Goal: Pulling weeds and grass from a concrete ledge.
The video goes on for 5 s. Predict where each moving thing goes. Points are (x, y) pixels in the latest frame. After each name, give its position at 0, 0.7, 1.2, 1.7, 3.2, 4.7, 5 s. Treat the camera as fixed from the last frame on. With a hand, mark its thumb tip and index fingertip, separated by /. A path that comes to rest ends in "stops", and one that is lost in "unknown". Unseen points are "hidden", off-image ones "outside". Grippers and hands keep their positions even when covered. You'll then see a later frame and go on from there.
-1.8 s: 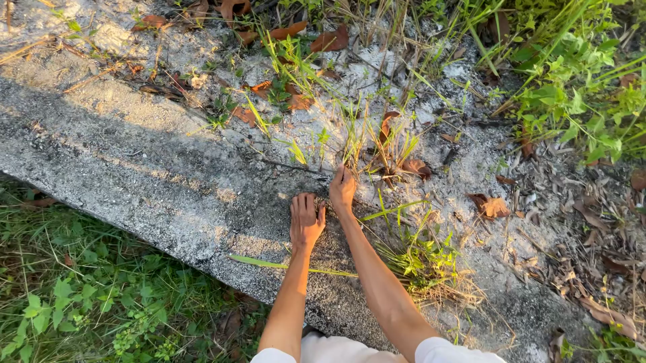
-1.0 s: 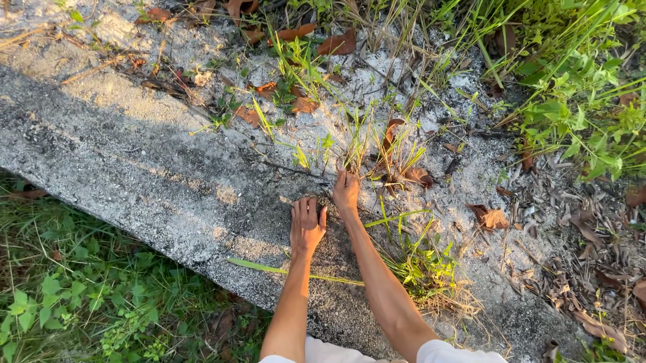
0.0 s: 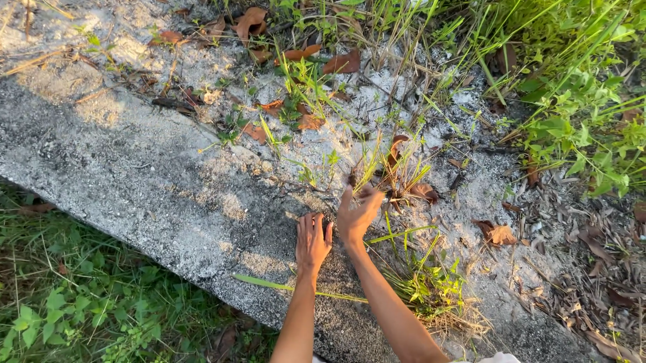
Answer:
thin grass stem: hidden hidden hidden hidden hidden (378, 175) (366, 200)
small weed sprig: hidden (342, 177) (398, 261) (418, 285) (422, 291) hidden hidden
left hand: (330, 224)/(320, 216) (331, 223)/(321, 217) (304, 197)/(295, 194) (303, 185)/(302, 188) (340, 214)/(333, 222) (333, 212)/(317, 190) (336, 214)/(321, 190)
right hand: (351, 188)/(362, 188) (344, 174)/(341, 183) (403, 262)/(394, 264) (424, 287)/(412, 287) (423, 294)/(422, 291) (387, 177)/(379, 196) (396, 205)/(398, 223)

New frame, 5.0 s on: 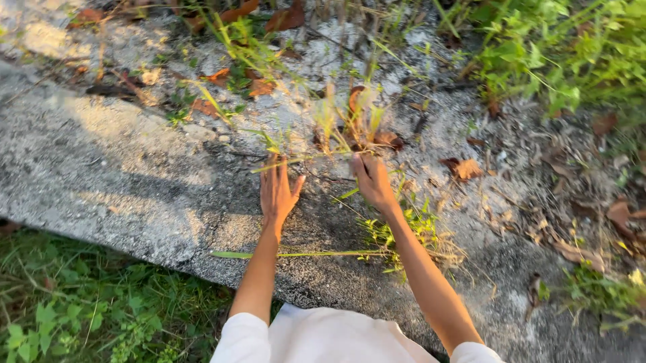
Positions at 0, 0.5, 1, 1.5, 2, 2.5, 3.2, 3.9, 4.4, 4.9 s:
grass tuft with dry blades: (363, 126) (363, 126) (358, 125) (358, 137) (388, 133) (391, 131) (363, 134) (376, 126) (376, 128) (361, 123)
left hand: (301, 177)/(281, 156) (347, 191)/(338, 175) (348, 193)/(334, 176) (346, 192)/(333, 178) (346, 193)/(332, 178) (346, 192)/(332, 177) stops
right hand: (354, 155)/(360, 173) (411, 212)/(415, 204) (366, 141)/(368, 145) (357, 153)/(361, 144) (381, 137)/(377, 155) (390, 136)/(375, 151) (373, 142)/(366, 159) (378, 136)/(373, 141) (374, 138)/(366, 153) (370, 134)/(364, 138)

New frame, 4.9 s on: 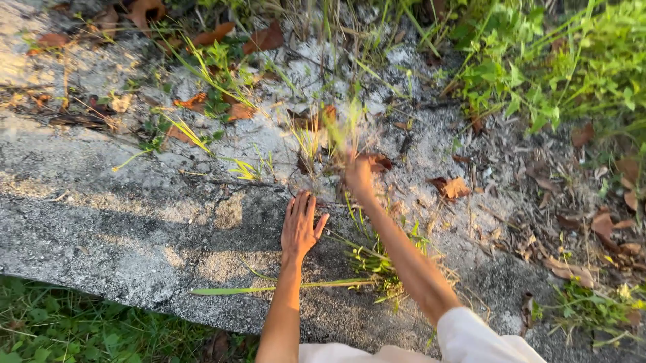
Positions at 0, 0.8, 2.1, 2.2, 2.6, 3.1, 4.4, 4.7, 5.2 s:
grass tuft with dry blades: (345, 139) (378, 152) (429, 266) stops
long-bladed green grass shoot: hidden hidden hidden hidden hidden hidden (424, 97) (416, 152) (380, 241)
left hand: (326, 212)/(311, 195) (321, 211)/(315, 184) (361, 256)/(361, 232) (358, 252)/(353, 232) (362, 246)/(358, 245) (355, 200)/(347, 181) stops
right hand: (354, 152)/(348, 155) (391, 157)/(371, 175) (450, 302)/(461, 292) (423, 324)/(415, 301) (373, 274)/(364, 246) (414, 200)/(406, 202) (442, 117)/(431, 126) (440, 191)/(428, 190) (434, 216)/(433, 208)

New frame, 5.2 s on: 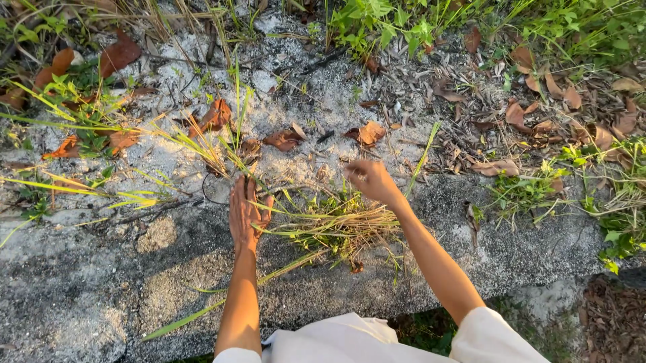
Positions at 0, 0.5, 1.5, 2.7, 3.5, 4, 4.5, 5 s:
left hand: (271, 196)/(251, 176) (271, 197)/(251, 177) (271, 201)/(249, 179) (270, 201)/(248, 179) (272, 203)/(250, 180) (261, 202)/(243, 179) (236, 199)/(244, 179) (297, 153)/(302, 133)
right hand: (347, 176)/(345, 169) (346, 93)/(344, 96) (344, 102)/(345, 105) (342, 74)/(344, 77) (331, 63)/(328, 73) (318, 195)/(318, 193) (327, 207)/(321, 200) (311, 142)/(284, 143)

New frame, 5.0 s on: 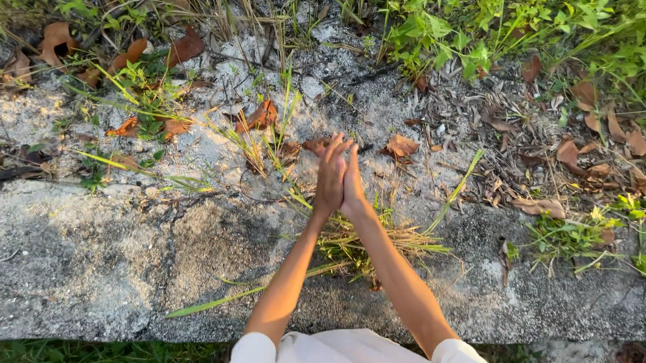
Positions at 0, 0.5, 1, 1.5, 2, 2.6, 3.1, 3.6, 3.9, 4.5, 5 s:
small leafy seedlings: hidden (323, 85) (321, 81) (329, 81) (278, 119) (288, 111) (256, 95) (255, 96) (272, 103) (303, 105) (332, 184)
left hand: (340, 160)/(348, 142) (320, 104)/(318, 102) (320, 90)/(321, 87) (333, 91)/(337, 94) (281, 128)/(285, 129) (297, 123)/(297, 123) (266, 117)/(270, 116) (265, 116)/(270, 114) (275, 116)/(277, 116) (291, 131)/(290, 130) (327, 192)/(326, 187)
right hand: (355, 151)/(327, 149) (338, 101)/(355, 89) (353, 71)/(359, 83) (344, 80)/(357, 80) (294, 101)/(296, 95) (295, 107)/(296, 109) (283, 84)/(286, 77) (297, 82)/(298, 83) (306, 81)/(303, 84) (307, 115)/(304, 115) (334, 200)/(332, 198)

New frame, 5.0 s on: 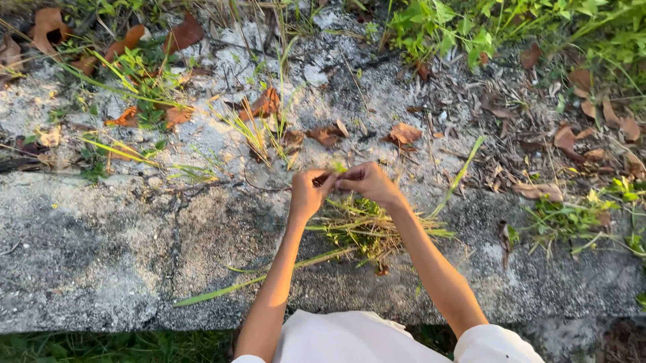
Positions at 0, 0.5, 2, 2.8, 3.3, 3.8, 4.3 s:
small leafy seedlings: (338, 167) (345, 200) hidden hidden hidden hidden hidden
tiny green weed sprigs: hidden hidden (277, 49) (291, 51) (289, 54) (283, 56) (294, 60)
left hand: (332, 176)/(332, 170) (333, 200)/(332, 190) (253, 83)/(248, 76) (251, 66)/(249, 65) (256, 74)/(256, 74) (278, 62)/(278, 59) (283, 64)/(285, 61)
right hand: (340, 183)/(337, 182) (357, 216)/(357, 207) (276, 50)/(275, 52) (295, 50)/(291, 56) (292, 54)/(289, 60) (287, 60)/(285, 62) (287, 71)/(286, 75)

